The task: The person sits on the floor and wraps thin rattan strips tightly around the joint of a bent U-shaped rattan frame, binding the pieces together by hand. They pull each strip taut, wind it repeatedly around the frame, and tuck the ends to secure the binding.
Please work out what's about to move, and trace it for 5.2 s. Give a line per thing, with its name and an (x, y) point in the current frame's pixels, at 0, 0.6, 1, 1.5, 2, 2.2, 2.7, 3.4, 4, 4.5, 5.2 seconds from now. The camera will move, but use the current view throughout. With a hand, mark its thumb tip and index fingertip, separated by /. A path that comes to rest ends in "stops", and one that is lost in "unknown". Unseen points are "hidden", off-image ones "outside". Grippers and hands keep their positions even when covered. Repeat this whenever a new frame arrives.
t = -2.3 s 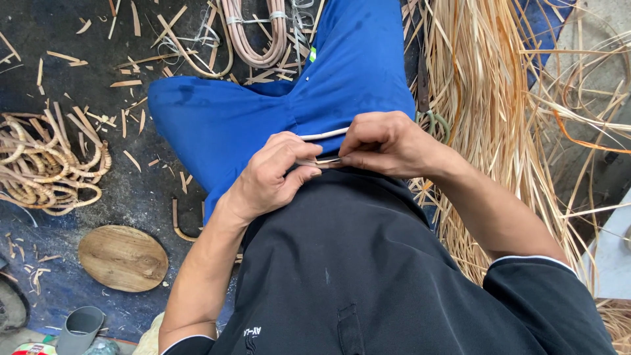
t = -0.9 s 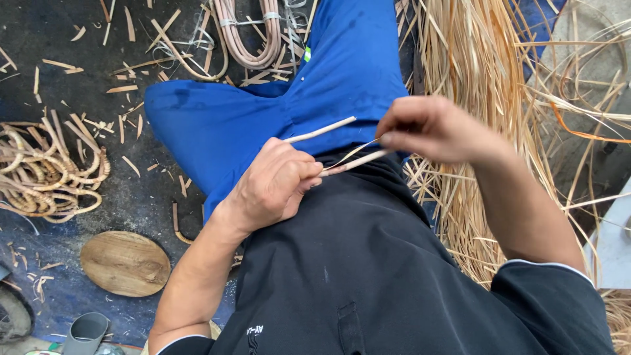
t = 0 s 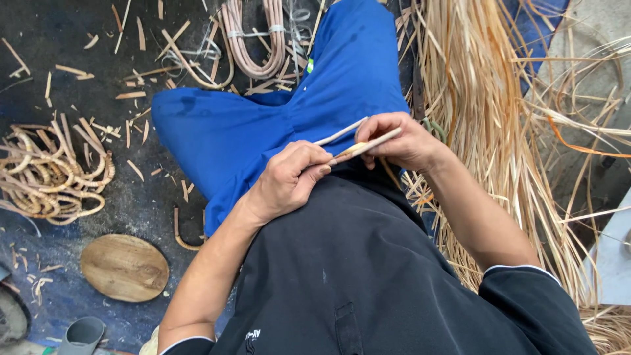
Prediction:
U-shaped rattan frame: (340, 158) (340, 156) (342, 160) (340, 159) (342, 158) (342, 159) (344, 159) (337, 139) (339, 147) (334, 157) (340, 149)
thin rattan binding strip: (357, 148) (349, 149) (350, 154) (352, 155) (350, 156) (350, 157) (349, 158) (341, 156) (336, 151) (324, 161) (371, 70)
left hand: (327, 169)/(326, 159) (326, 165)/(327, 158) (331, 172)/(330, 161) (331, 170)/(328, 162) (333, 169)/(331, 159) (334, 171)/(332, 158) (333, 169)/(333, 159) (327, 144)/(329, 139) (330, 151)/(330, 146) (328, 159)/(330, 156) (331, 152)/(333, 145)
right hand: (370, 148)/(363, 144) (373, 151)/(353, 145) (358, 159)/(348, 150) (354, 157)/(350, 150) (357, 156)/(354, 150) (358, 156)/(355, 151) (357, 156)/(354, 153) (349, 168)/(342, 167) (350, 167)/(339, 158) (341, 176)/(337, 167) (354, 124)/(359, 127)

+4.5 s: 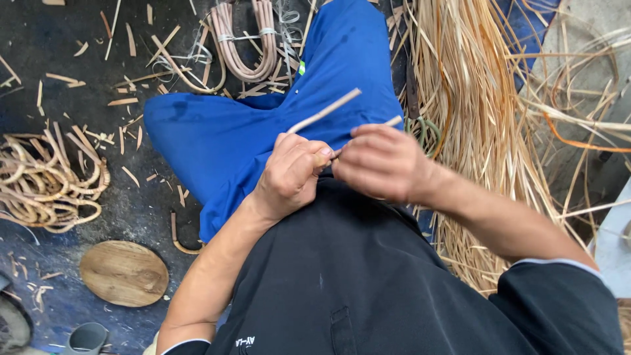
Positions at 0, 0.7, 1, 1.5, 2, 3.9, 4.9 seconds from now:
U-shaped rattan frame: (331, 156) (337, 148) (333, 135) (330, 136) (338, 137) (334, 134) (307, 121)
thin rattan binding strip: (321, 161) (368, 69) (412, 131) (417, 207) (317, 66) (364, 115) (413, 132)
left hand: (326, 159)/(328, 156) (329, 151)/(330, 144) (324, 140)/(325, 136) (327, 137)/(324, 140) (333, 144)/(327, 138) (325, 141)/(323, 143) (299, 129)/(299, 130)
right hand: (339, 176)/(335, 166) (351, 123)/(357, 126) (485, 50)/(506, 54) (339, 162)/(331, 151) (324, 114)/(333, 118) (550, 255)/(565, 209) (513, 121)/(520, 117)

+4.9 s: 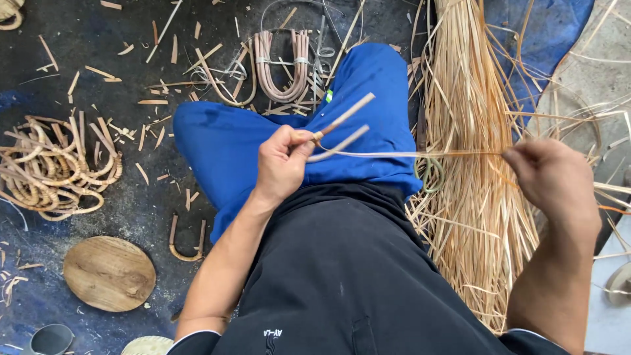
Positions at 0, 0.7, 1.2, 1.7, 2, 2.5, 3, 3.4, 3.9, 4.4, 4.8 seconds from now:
U-shaped rattan frame: (320, 134) (329, 150) (348, 158) (349, 149) (345, 150) (348, 149) (348, 158) (361, 169) (359, 161) (352, 157) (363, 166)
thin rattan binding strip: (414, 155) (353, 205) (358, 133) (369, 145) (404, 103) (458, 196) (377, 170) (409, 157) (388, 129) (357, 159) (354, 155)
left hand: (313, 141)/(312, 142) (332, 156)/(329, 158) (338, 162)/(338, 151) (336, 155)/(340, 150) (336, 155)/(337, 154) (340, 153)/(338, 152) (349, 167)/(349, 164) (346, 170)/(350, 162) (347, 164)/(352, 159) (348, 161)/(347, 159) (352, 172)/(348, 171)
right hand: (505, 152)/(511, 149) (343, 165)/(334, 158) (336, 141)/(342, 147) (390, 154)/(399, 101) (478, 99)/(474, 97) (362, 176)/(352, 163) (354, 163)/(355, 153) (348, 150)/(362, 161) (431, 118)/(433, 135) (366, 182)/(359, 170) (352, 147)/(352, 145)

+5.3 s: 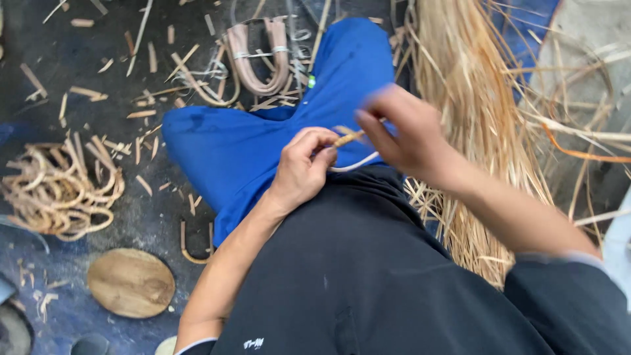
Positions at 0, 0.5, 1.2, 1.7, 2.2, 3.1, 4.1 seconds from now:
U-shaped rattan frame: (341, 142) (350, 147) (342, 150) (338, 152) (356, 147) (357, 149) (343, 139)
thin rattan binding strip: (347, 132) (387, 121) (318, 97) (323, 95) (341, 95) (390, 99) (350, 157)
left hand: (333, 150)/(339, 142) (340, 153)/(340, 152) (338, 156)/(339, 154) (339, 153)/(342, 154) (342, 157)/(347, 142) (339, 156)/(344, 146) (332, 152)/(332, 146)
right hand: (358, 126)/(362, 118) (417, 103)/(421, 98) (349, 172)/(336, 165) (334, 148)/(338, 139) (332, 127)/(340, 140) (464, 111)/(469, 97) (355, 181)/(352, 161)

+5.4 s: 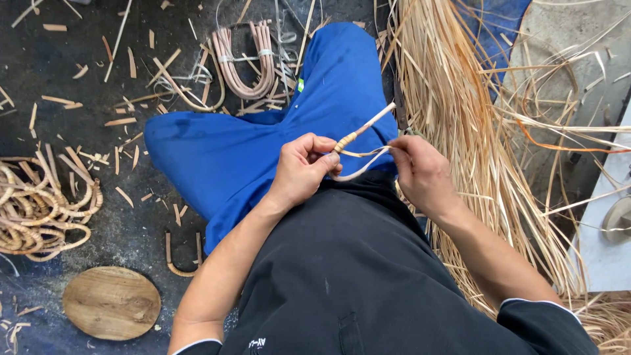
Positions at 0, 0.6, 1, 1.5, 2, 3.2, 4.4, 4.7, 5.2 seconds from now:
U-shaped rattan frame: (345, 142) (353, 150) (365, 165) (359, 163) (357, 173) (349, 164) (349, 157) (350, 161) (322, 154)
thin rattan binding strip: (367, 153) (353, 159) (420, 181) (430, 168) (436, 154) (365, 188) (360, 164) (380, 157) (356, 173)
left hand: (336, 155)/(337, 149) (342, 162)/(343, 154) (350, 174)/(353, 163) (352, 170)/(342, 165) (354, 178)/(342, 171) (343, 160)/(352, 155) (334, 158)/(334, 148) (330, 162)/(332, 152) (306, 165)/(305, 163)
right hand: (393, 150)/(392, 143) (353, 166)/(352, 164) (360, 173)/(354, 176) (352, 169)/(349, 167) (342, 173)/(343, 174) (356, 159)/(354, 153) (375, 181)/(379, 133) (402, 179)/(399, 131) (390, 173)/(392, 171)

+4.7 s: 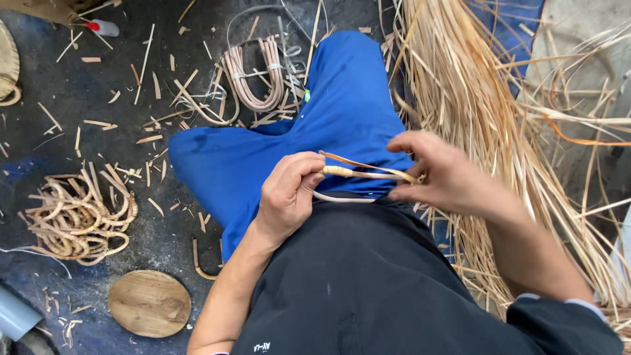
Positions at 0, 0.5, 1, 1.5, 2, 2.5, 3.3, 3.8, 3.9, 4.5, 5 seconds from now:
U-shaped rattan frame: (335, 172) (314, 165) (287, 176) (280, 194) (295, 182) (266, 184) (244, 182) (247, 184) (247, 184) (243, 188) (248, 187)
thin rattan binding strip: (370, 167) (352, 182) (392, 159) (373, 169) (360, 158) (356, 172) (280, 192) (277, 186) (281, 174) (272, 216) (298, 203)
left hand: (316, 173)/(317, 164) (299, 175)/(298, 173) (280, 191)/(278, 189) (281, 211)/(277, 206) (273, 234)/(270, 235) (276, 217)/(268, 209) (252, 209)/(240, 197) (254, 211)/(242, 198) (253, 210)/(240, 197) (250, 212)/(241, 204) (259, 211)/(244, 210)
right hand: (391, 188)/(387, 141) (384, 181)/(388, 179) (300, 192)/(301, 184) (290, 208)/(286, 201) (298, 232)/(296, 222) (279, 216)/(268, 208) (294, 187)/(292, 182) (297, 177)/(290, 164) (294, 166)/(290, 157) (296, 227)/(295, 222) (323, 206)/(320, 205)

